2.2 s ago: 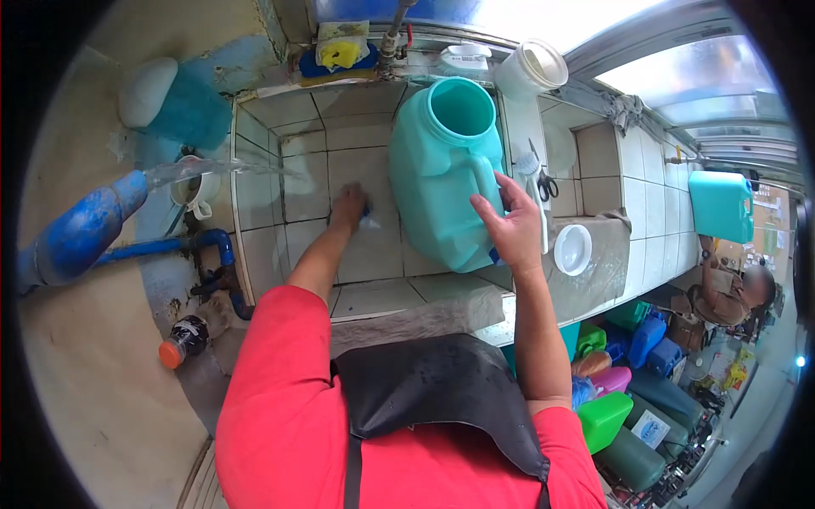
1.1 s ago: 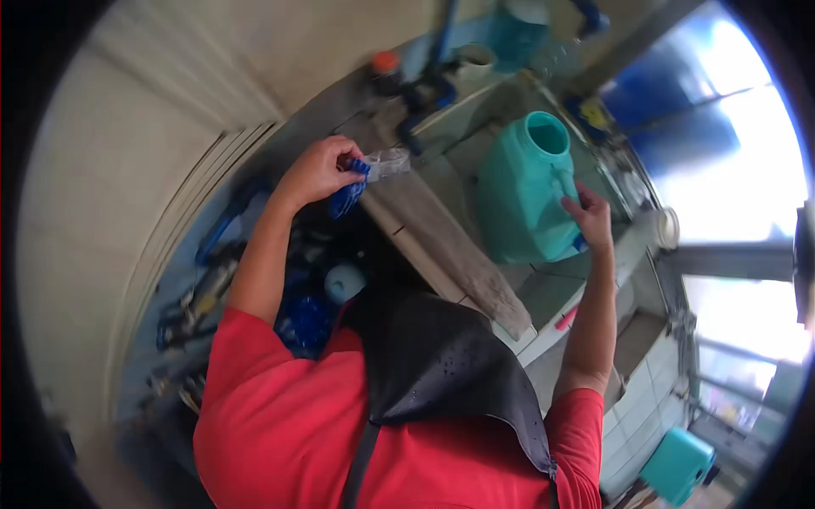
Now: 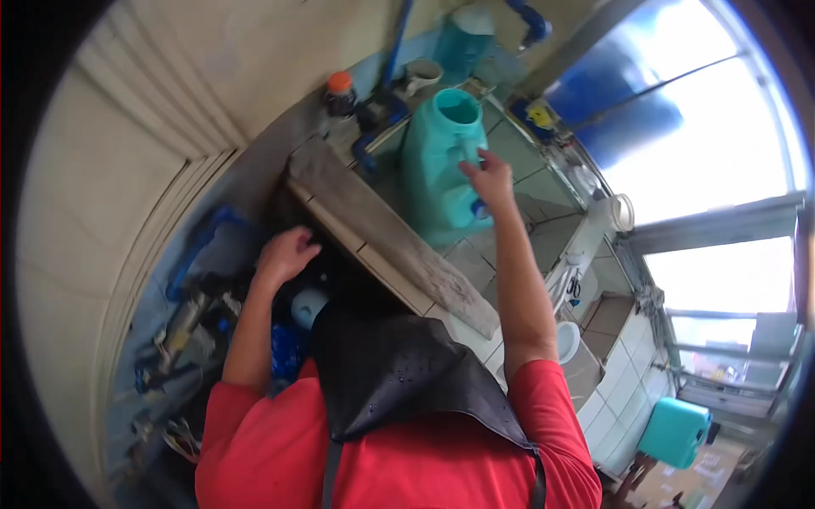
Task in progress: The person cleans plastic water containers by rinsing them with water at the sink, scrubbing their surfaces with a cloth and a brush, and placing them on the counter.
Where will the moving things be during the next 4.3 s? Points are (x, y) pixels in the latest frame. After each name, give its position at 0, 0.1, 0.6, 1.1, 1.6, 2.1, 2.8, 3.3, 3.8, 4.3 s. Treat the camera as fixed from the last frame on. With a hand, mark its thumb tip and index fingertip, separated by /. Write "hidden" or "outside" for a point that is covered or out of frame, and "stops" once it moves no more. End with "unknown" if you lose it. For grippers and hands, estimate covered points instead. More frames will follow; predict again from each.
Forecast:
teal plastic water container: (446, 168) (445, 166) (451, 163) (462, 164) (579, 175) (497, 201) (554, 165) (489, 176) (461, 174) (472, 171)
left hand: (318, 251)/(307, 239) (367, 189)/(357, 175) (499, 129)/(502, 97) (507, 143)/(492, 136) (524, 133)/(530, 120) (476, 106)/(470, 115) (471, 146)/(485, 154) (487, 89)/(480, 100) (493, 118)/(490, 96) (492, 119)/(489, 109)
right hand: (462, 164)/(477, 151) (455, 165)/(473, 153) (464, 170)/(483, 166) (509, 264)/(492, 266) (640, 248)/(622, 230) (576, 226)/(554, 237) (684, 138)/(649, 140) (571, 234)/(538, 240) (484, 63)/(483, 67) (482, 170)/(500, 165)

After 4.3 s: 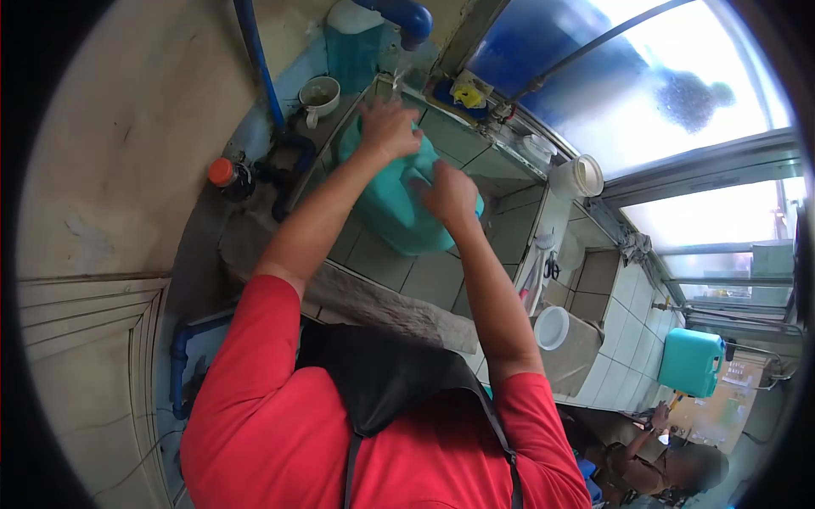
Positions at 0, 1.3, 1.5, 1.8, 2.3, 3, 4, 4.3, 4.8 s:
teal plastic water container: (405, 193) (440, 193) (442, 191) (441, 193) (440, 193) (438, 192) (428, 200) stops
small white scrub brush: (537, 148) (537, 148) (537, 148) (528, 149) (589, 178) (473, 109) (372, 120) (371, 123) (405, 140)
left hand: (410, 125)/(405, 113) (417, 145)/(411, 137) (404, 144)/(400, 136) (391, 147)/(377, 136) (390, 151)/(374, 143) (392, 154)/(375, 140) (391, 152)/(373, 139) (390, 157)/(372, 142) (392, 160)/(374, 142)
right hand: (415, 190)/(435, 175) (533, 203)/(546, 191) (536, 160)/(550, 140) (527, 159)/(539, 145) (586, 178)/(596, 173) (476, 119)/(492, 96) (378, 133)/(381, 120) (379, 133)/(385, 119) (391, 154)/(407, 134)

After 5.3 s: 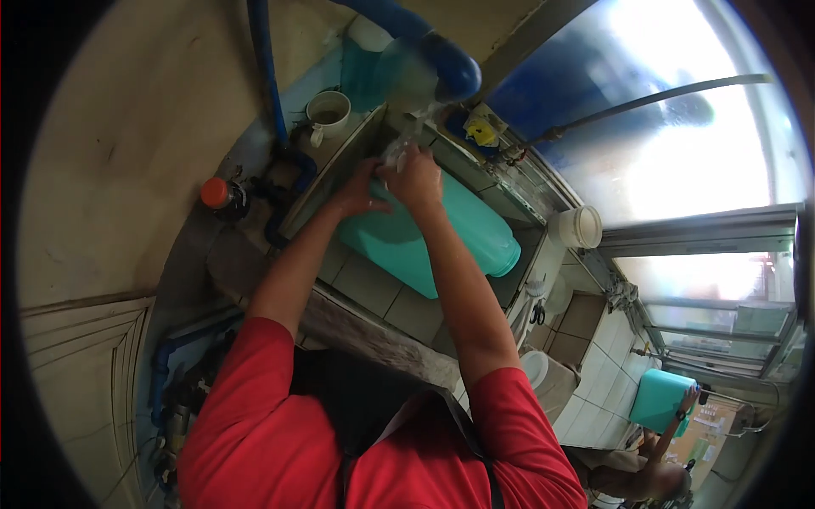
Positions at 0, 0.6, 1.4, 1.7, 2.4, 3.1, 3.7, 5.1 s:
small white scrub brush: (397, 155) (397, 141) (453, 169) (455, 178) (404, 147) (409, 173) (409, 182) (548, 200)
left hand: (389, 209)/(385, 166) (391, 209)/(385, 162) (394, 196)/(383, 162) (394, 186)/(388, 162) (395, 194)/(383, 177) (399, 191)/(363, 175) (400, 187)/(367, 168) (426, 150)/(402, 157)
right hand: (378, 178)/(400, 148) (383, 161)/(403, 134) (445, 160)/(459, 157) (450, 174)/(467, 165) (397, 162)/(415, 144) (396, 179)/(412, 162) (404, 194)/(415, 176) (472, 282)/(475, 268)

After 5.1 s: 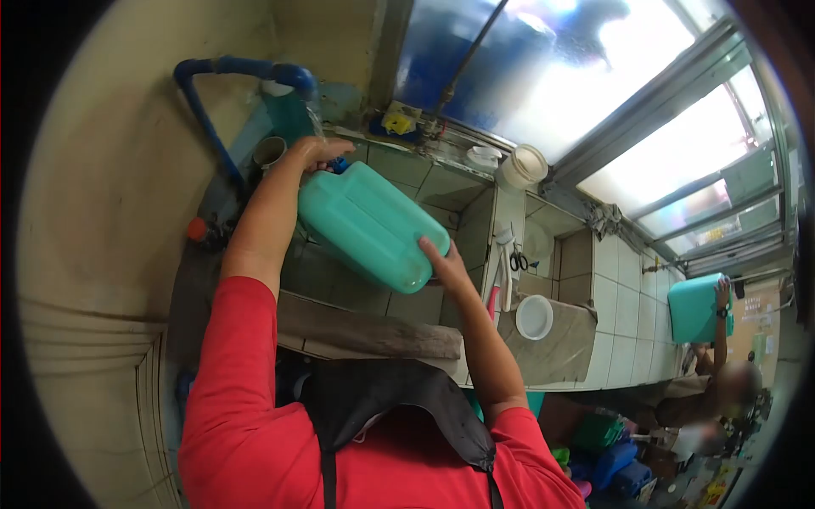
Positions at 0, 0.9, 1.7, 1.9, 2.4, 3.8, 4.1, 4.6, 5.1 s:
teal plastic water container: (372, 225) (366, 218) (404, 224) (397, 222) (384, 219) (377, 219) (345, 226) (367, 232) (378, 217)
long-handled white brush: (507, 263) (507, 263) (507, 263) (507, 263) (507, 263) (507, 263) (507, 263) (507, 263) (508, 239)
left hand: (352, 153)/(335, 166) (327, 148)/(332, 162) (370, 143)/(377, 158) (378, 143)/(365, 155) (402, 187)/(399, 172) (316, 207)/(328, 194) (344, 245)/(344, 230) (362, 264)/(364, 236) (360, 167)/(336, 143)
right hand: (423, 241)/(432, 234) (430, 205)/(426, 209) (468, 229)/(456, 228) (442, 251)/(451, 249) (389, 296)/(399, 296) (363, 192)/(390, 207) (295, 147)/(304, 163) (348, 168)/(344, 164) (481, 239)/(487, 239)

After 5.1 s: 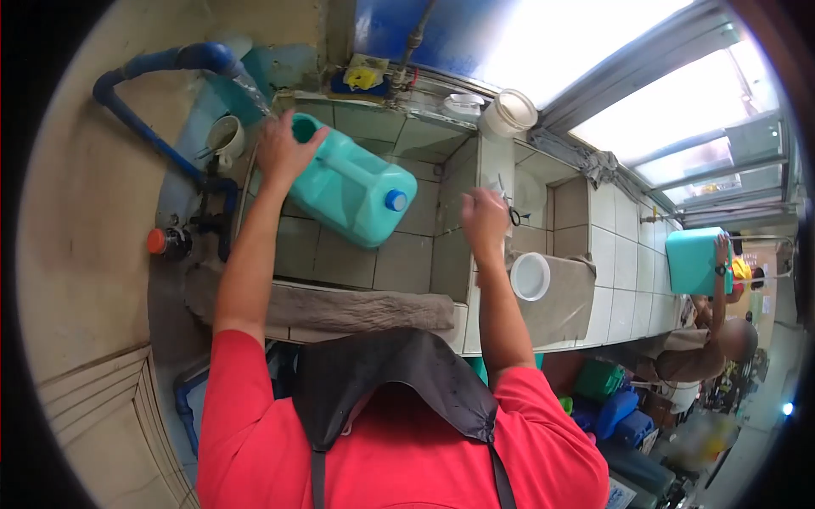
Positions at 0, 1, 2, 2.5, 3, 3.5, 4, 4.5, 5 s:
teal plastic water container: (349, 185) (326, 191) (327, 190) (330, 192) (327, 193) (317, 190) (304, 184) (340, 199) (370, 160)
long-handled white brush: (497, 193) (343, 152) (284, 108) (269, 116) (282, 124) (323, 113) (503, 203) (506, 225) (506, 225)
left hand: (321, 133)/(291, 111) (321, 174)/(259, 169) (324, 171)/(260, 170) (323, 172)/(264, 167) (321, 173)/(260, 170) (316, 166)/(279, 142) (324, 123)/(307, 106) (366, 155)/(351, 158) (284, 201)/(284, 177)
right hand: (466, 198)/(473, 196) (355, 173)/(355, 165) (296, 117)/(299, 115) (284, 111)/(279, 103) (291, 125)/(291, 119) (333, 117)/(336, 114) (502, 215)/(505, 211) (417, 234)/(404, 243) (518, 174)/(493, 158)

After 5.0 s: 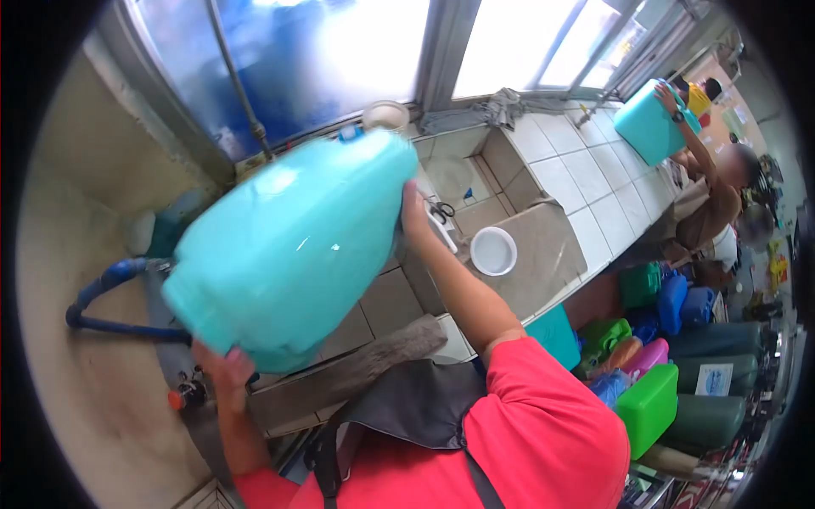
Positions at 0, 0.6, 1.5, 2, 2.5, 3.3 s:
teal plastic water container: (290, 248) (324, 276) (318, 222) (393, 243) (579, 176) (589, 170)
left hand: (231, 331)/(222, 314) (217, 290)/(228, 286) (278, 253)/(292, 246) (300, 289)/(312, 264) (596, 230)/(603, 185) (481, 229)/(473, 217)
right hand: (407, 179)/(385, 178) (359, 188)/(381, 205) (363, 274)/(379, 151) (542, 297)/(546, 228) (614, 269)/(584, 255) (528, 442)/(511, 449)

